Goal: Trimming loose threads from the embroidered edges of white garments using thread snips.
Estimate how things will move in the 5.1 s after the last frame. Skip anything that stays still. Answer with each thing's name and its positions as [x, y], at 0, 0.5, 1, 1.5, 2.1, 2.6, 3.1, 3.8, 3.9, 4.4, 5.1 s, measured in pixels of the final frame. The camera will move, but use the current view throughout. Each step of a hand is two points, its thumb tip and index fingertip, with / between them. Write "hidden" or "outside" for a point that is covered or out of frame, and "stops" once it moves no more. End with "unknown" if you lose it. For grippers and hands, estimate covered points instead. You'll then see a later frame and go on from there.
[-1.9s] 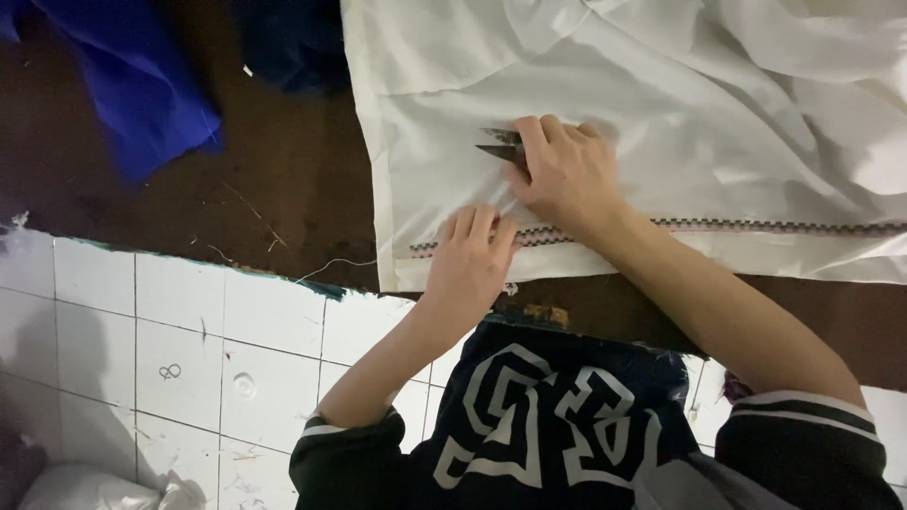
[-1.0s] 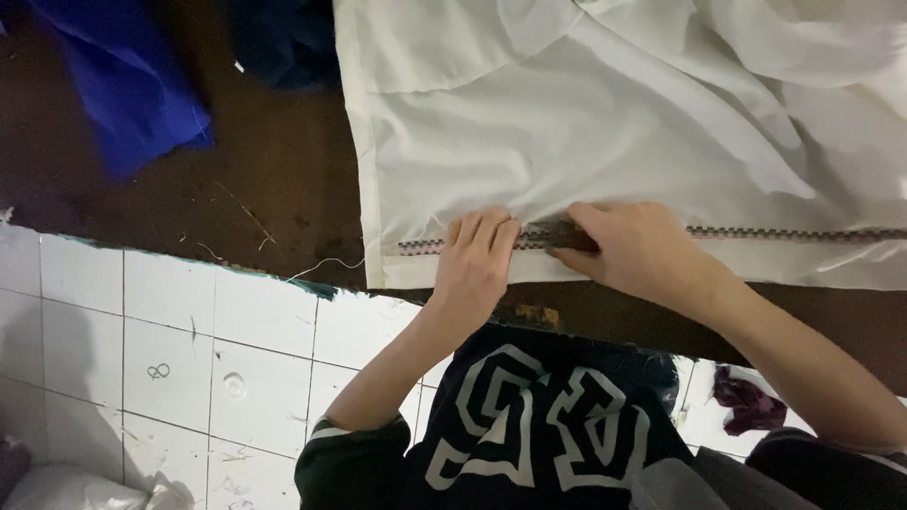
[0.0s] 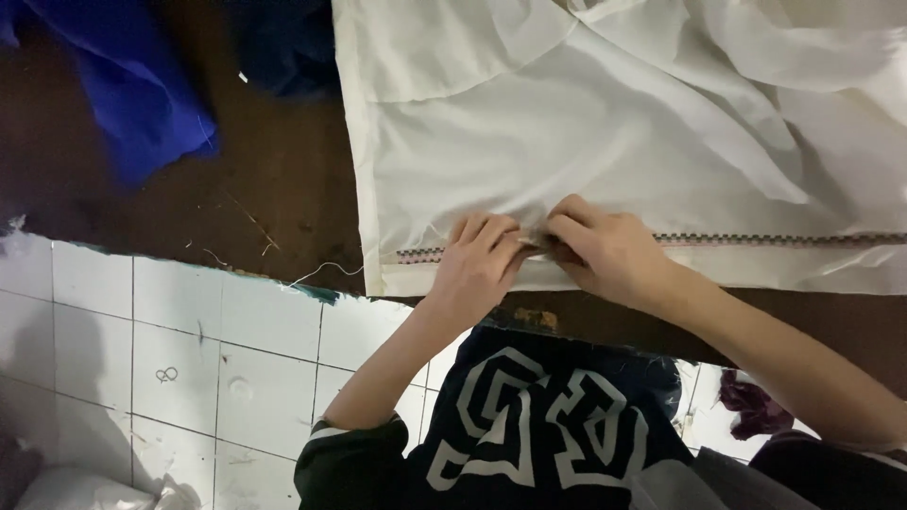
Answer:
metal thread snips: [547, 245] [573, 247] [566, 248] [566, 250] [568, 250] [568, 249] [608, 207] [557, 168] [549, 171] [566, 167] [551, 176]
white garment with embroidered edge: [632, 147] [633, 146] [628, 148] [625, 149] [628, 150] [624, 150] [630, 151] [625, 154] [614, 156] [613, 157] [599, 163]
left hand: [527, 249]/[520, 245] [527, 244]/[530, 243] [528, 239]/[530, 247] [527, 239]/[529, 247] [527, 241]/[529, 251] [532, 243]/[530, 249] [539, 243]/[538, 240] [540, 260]/[530, 266] [484, 267]/[484, 268] [525, 246]/[529, 244] [515, 269]/[516, 279]
right hand: [556, 253]/[553, 238] [566, 261]/[593, 241] [557, 261]/[592, 251] [556, 255]/[581, 249] [557, 260]/[585, 255] [555, 259]/[582, 257] [572, 238]/[618, 241] [545, 185]/[582, 170] [552, 181]/[582, 168] [558, 188]/[591, 165] [549, 195]/[580, 177]

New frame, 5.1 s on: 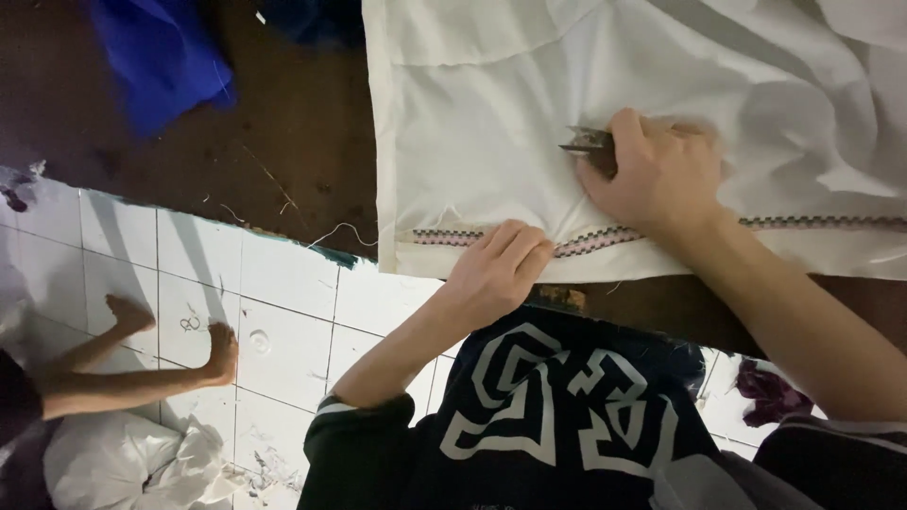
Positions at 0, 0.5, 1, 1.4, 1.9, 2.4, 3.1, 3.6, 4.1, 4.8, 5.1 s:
metal thread snips: [591, 143] [623, 122] [609, 146] [447, 220] [466, 272] [760, 247] [492, 250] [697, 226] [526, 248] [601, 256] [547, 251]
white garment with embroidered edge: [649, 130] [668, 122] [665, 110] [665, 110] [630, 115] [652, 107] [641, 104] [649, 117] [659, 117] [645, 124] [629, 121]
left hand: [544, 244]/[545, 255] [434, 320]/[425, 324] [444, 235]/[429, 214] [464, 237]/[421, 170] [424, 227]/[418, 170] [422, 208]/[416, 179] [469, 191]/[446, 131] [468, 189]/[442, 127] [492, 181]/[476, 117] stops
right hand: [587, 165]/[624, 146] [603, 132]/[652, 129] [592, 161]/[613, 141] [466, 233]/[469, 200] [463, 247]/[472, 242] [763, 261]/[734, 217] [506, 237]/[502, 220] [687, 221]/[678, 206] [542, 230]/[523, 214] [621, 260]/[589, 233] [562, 238]/[551, 223]

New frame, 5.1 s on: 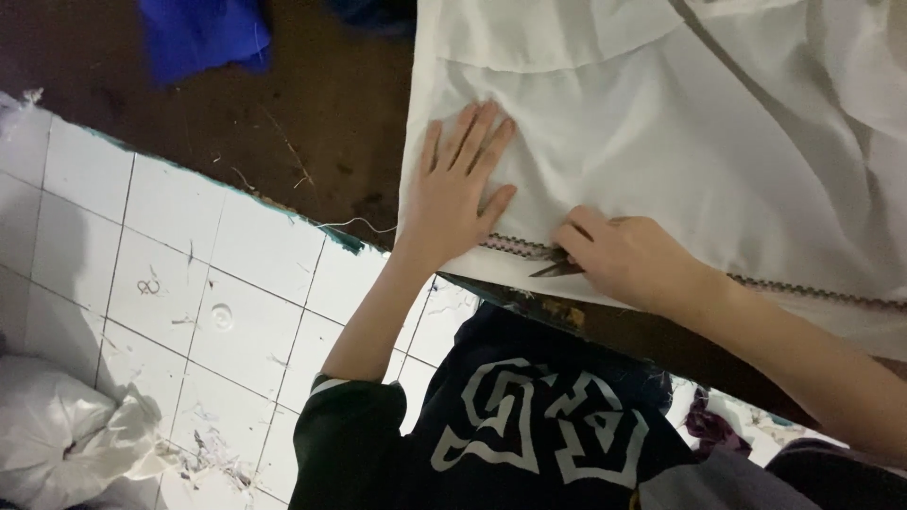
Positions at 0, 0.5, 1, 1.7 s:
metal thread snips: [558, 265] [604, 287] [486, 372] [498, 361]
small white fabric scrap: hidden hidden [468, 167] [333, 194]
left hand: [519, 185]/[516, 121] [516, 185]/[509, 119] [442, 142]/[445, 140] [312, 216]/[330, 197]
right hand: [574, 255]/[566, 239] [619, 242]/[603, 253] [490, 375]/[476, 351] [488, 371]/[477, 318]

